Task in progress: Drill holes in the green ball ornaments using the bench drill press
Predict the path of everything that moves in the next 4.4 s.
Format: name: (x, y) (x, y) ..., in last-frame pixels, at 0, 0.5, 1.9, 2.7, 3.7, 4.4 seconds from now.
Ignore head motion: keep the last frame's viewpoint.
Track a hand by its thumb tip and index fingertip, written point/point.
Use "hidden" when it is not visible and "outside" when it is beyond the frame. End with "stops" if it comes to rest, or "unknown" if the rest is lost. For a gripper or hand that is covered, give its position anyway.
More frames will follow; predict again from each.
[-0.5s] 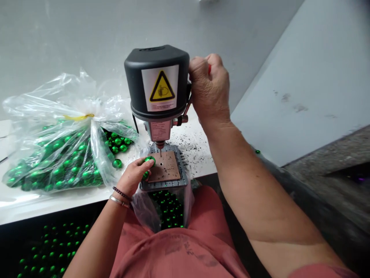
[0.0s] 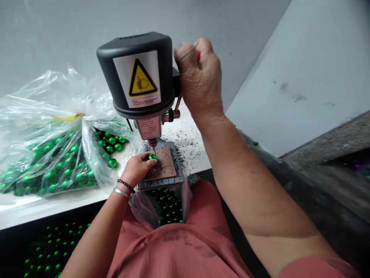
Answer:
drill press feed lever with red grip: (180, 98) (180, 97) (184, 132) (183, 107) (181, 98) (181, 97)
green ball ornament: hidden hidden hidden (147, 192) (150, 165) (155, 158)
left hand: (156, 160)/(155, 155) (160, 163)/(158, 156) (159, 164)/(157, 158) (139, 170)/(151, 180) (154, 168)/(149, 157) (158, 162)/(156, 153)
right hand: (180, 41)/(191, 65) (182, 43)/(194, 66) (190, 139)/(190, 140) (192, 68)/(198, 87) (184, 44)/(195, 62) (183, 39)/(194, 60)

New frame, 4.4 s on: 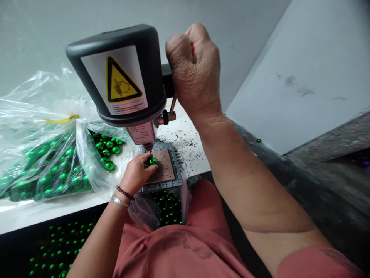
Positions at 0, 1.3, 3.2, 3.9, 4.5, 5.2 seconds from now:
drill press feed lever with red grip: (175, 99) (182, 134) (176, 95) (175, 96) (176, 101) (175, 104)
green ball ornament: hidden hidden hidden hidden (99, 158) (130, 168)
green ball ornament: hidden hidden hidden hidden (107, 169) (126, 182)
left hand: (155, 165)/(153, 156) (158, 167)/(158, 160) (103, 156)/(98, 151) (103, 161)/(87, 160) (99, 157)/(102, 152) (126, 167)/(129, 165)
right hand: (172, 32)/(187, 57) (187, 137)/(185, 139) (182, 46)/(179, 76) (183, 47)/(178, 74) (186, 56)/(183, 81) (187, 58)/(183, 83)

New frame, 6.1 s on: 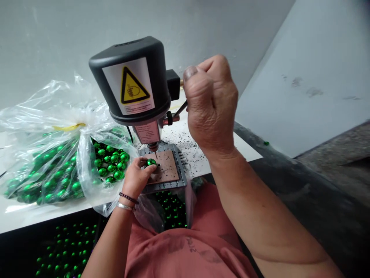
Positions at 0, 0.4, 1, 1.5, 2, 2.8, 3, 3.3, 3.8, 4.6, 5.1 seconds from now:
drill press feed lever with red grip: (184, 106) (186, 106) (185, 108) (179, 124) (182, 133) (178, 114) (179, 112) (180, 116) (181, 118) (179, 106) (180, 102)
green ball ornament: (151, 163) (157, 163) (159, 163) (158, 163) (159, 163) (157, 165) (155, 175) (158, 196) hidden hidden hidden
green ball ornament: hidden hidden hidden hidden hidden hidden hidden hidden (147, 195) (146, 165) (153, 162)
left hand: (155, 165)/(150, 161) (159, 168)/(156, 158) (162, 166)/(160, 159) (162, 168)/(160, 163) (162, 167)/(160, 163) (161, 170)/(157, 161) (158, 182)/(155, 169) (161, 206)/(161, 186) (145, 187)/(149, 184) (154, 168)/(151, 164) (158, 162)/(156, 159)
right hand: (190, 65)/(193, 90) (191, 65)/(199, 90) (188, 80)/(201, 96) (187, 118)/(189, 135) (188, 138)/(186, 144) (188, 86)/(186, 113) (188, 73)/(185, 103) (188, 78)/(188, 106) (191, 86)/(189, 109) (184, 49)/(196, 80) (177, 35)/(189, 63)

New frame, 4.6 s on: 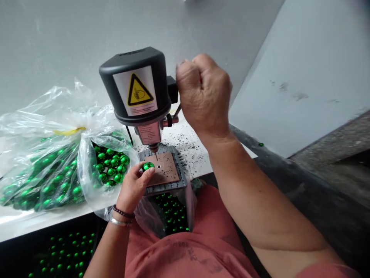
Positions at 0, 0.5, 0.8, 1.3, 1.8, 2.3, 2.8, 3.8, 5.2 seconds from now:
drill press feed lever with red grip: (179, 108) (179, 105) (179, 105) (182, 110) (184, 133) (180, 133) (177, 113) (175, 101) (177, 92)
green ball ornament: (147, 167) (154, 164) (158, 163) (159, 164) (159, 165) (159, 165) (157, 165) hidden hidden
left hand: (155, 169)/(152, 166) (158, 163)/(156, 161) (164, 165)/(159, 159) (164, 167)/(161, 163) (163, 168)/(160, 161) (163, 168)/(160, 160) (161, 169)/(159, 163) (124, 171)/(123, 165) (128, 197)/(132, 192)
right hand: (183, 59)/(194, 85) (175, 47)/(186, 71) (176, 45)/(189, 69) (189, 74)/(192, 97) (189, 136)/(188, 139) (190, 144)/(187, 143) (187, 87)/(186, 105) (176, 67)/(178, 87) (180, 65)/(181, 88)

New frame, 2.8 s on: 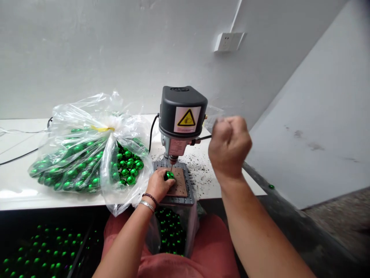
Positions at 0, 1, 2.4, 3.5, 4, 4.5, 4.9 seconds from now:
drill press feed lever with red grip: (208, 137) (207, 128) (211, 122) (213, 124) (211, 137) (209, 149) (207, 151)
green ball ornament: hidden hidden (141, 199) (171, 176) stops
left hand: (173, 181)/(171, 174) (136, 174)/(136, 168) (142, 197)/(144, 194) (173, 179)/(172, 175) (173, 181)/(170, 180) stops
right hand: (220, 121)/(216, 133) (215, 106)/(211, 118) (219, 106)/(213, 119) (224, 106)/(218, 119) (216, 136)/(220, 144) (209, 159)/(213, 158) (207, 165)/(211, 161)

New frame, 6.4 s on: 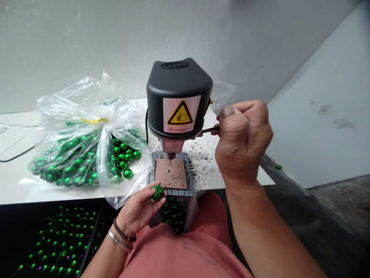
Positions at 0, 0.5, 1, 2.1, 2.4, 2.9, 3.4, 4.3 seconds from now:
drill press feed lever with red grip: (213, 129) (216, 127) (215, 119) (211, 147) (209, 149) (207, 150) (213, 119) (214, 119)
green ball ornament: (157, 193) (159, 175) (167, 169) (170, 169) (170, 170) (171, 168) (172, 201) hidden
left hand: (158, 188)/(160, 183) (164, 178)/(159, 170) (170, 174)/(168, 165) (173, 173)/(173, 169) (173, 173)/(172, 171) (173, 174)/(173, 170) (174, 205)/(173, 185) unknown
right hand: (228, 107)/(221, 119) (230, 108)/(224, 119) (230, 78)/(229, 103) (214, 159)/(215, 159) (211, 165)/(213, 160) (209, 168)/(207, 165) (228, 87)/(219, 104) (232, 87)/(221, 104)

